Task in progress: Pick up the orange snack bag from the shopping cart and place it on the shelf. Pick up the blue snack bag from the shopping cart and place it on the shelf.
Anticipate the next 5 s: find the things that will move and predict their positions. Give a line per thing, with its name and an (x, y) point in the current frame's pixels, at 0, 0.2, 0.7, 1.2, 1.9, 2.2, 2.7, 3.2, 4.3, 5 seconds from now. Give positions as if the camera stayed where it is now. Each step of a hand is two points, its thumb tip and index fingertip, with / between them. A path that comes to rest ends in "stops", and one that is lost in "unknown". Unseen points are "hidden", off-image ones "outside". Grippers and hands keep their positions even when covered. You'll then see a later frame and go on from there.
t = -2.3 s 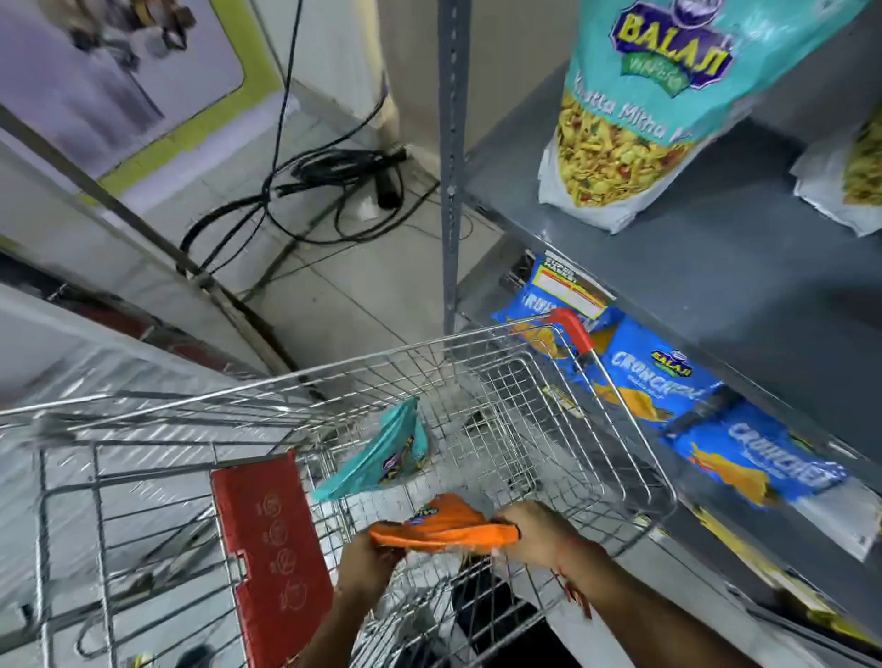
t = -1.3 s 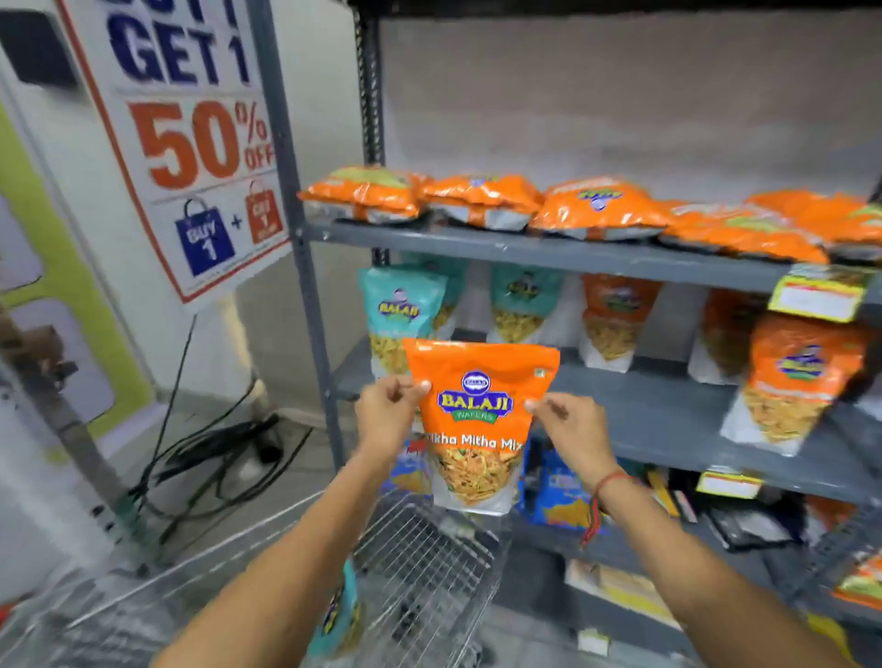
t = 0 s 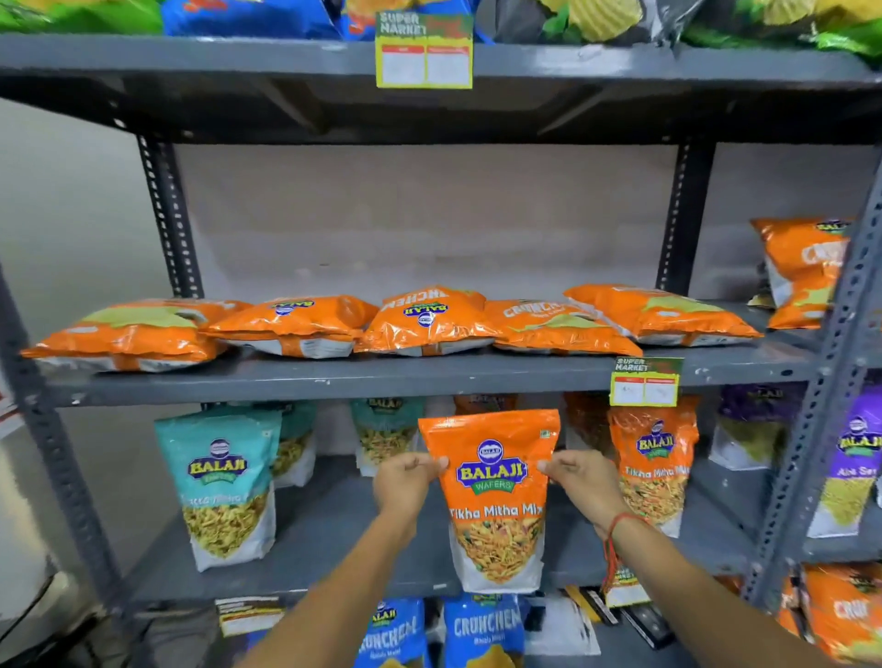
orange Balaji Tikha Mitha Mix bag: (492, 496) (506, 481) (513, 478) (518, 472) stops
teal Balaji Khatta Mitha Mix bag: outside outside outside outside outside outside outside (203, 650) (345, 480) (373, 470)
left hand: (446, 457)/(443, 472) (467, 444)/(466, 458) (479, 448)/(479, 457) (369, 464)/(361, 460) outside outside outside (75, 657)/outside (275, 412)/(271, 430) (333, 445)/(333, 451)
right hand: (538, 461)/(546, 481) (546, 445)/(555, 464) (546, 444)/(548, 455) (447, 438)/(457, 434) outside outside outside (248, 610)/(286, 623) (393, 430)/(406, 448) (406, 450)/(411, 462)

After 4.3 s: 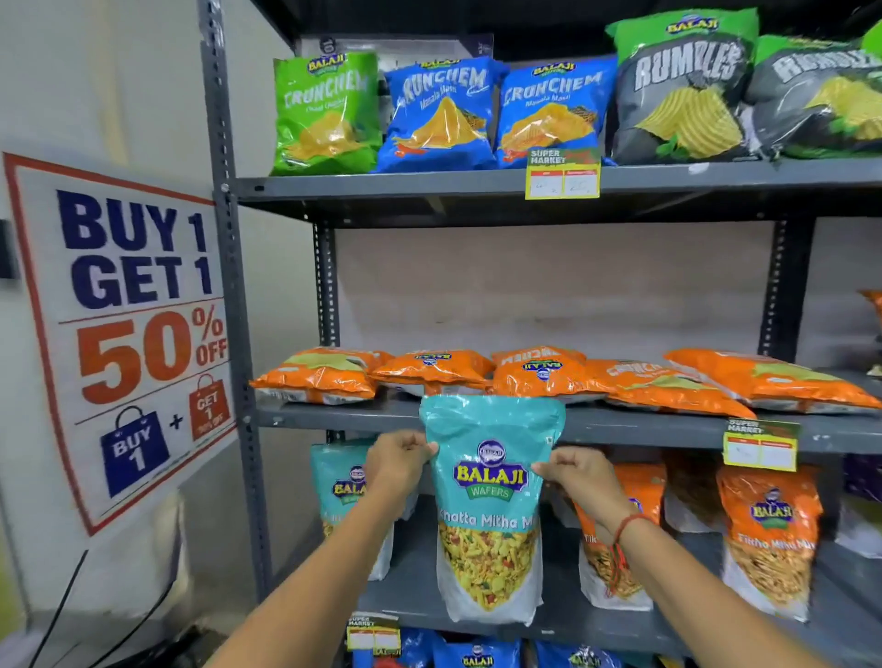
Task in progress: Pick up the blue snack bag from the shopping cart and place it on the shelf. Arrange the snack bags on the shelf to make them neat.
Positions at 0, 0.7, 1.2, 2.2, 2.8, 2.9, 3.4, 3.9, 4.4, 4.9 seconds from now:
orange Balaji Tikha Mitha Mix bag: (623, 537) (623, 537) (623, 537) (623, 537) (612, 530) (612, 529) (615, 520) stops
orange Balaji Tikha Mitha Mix bag: (769, 537) (769, 537) (769, 537) (769, 537) (769, 537) (769, 537) (769, 537) (769, 537) (744, 559) (741, 549)
left hand: (438, 441)/(436, 455) (451, 480)/(451, 485) (476, 563)/(457, 538) (559, 560)/(540, 540) (607, 583)/(585, 562) (605, 579)/(586, 560) (637, 586)/(625, 575) (758, 607)/(723, 580) (758, 590)/(735, 573) (674, 590)/(652, 565)
right hand: (532, 464)/(542, 481) (514, 492)/(521, 503) (503, 575)/(508, 542) (599, 585)/(611, 554) (638, 603)/(638, 570) (637, 600)/(636, 570) (675, 608)/(690, 577) (802, 615)/(824, 597) (787, 606)/(787, 576) (754, 602)/(785, 595)

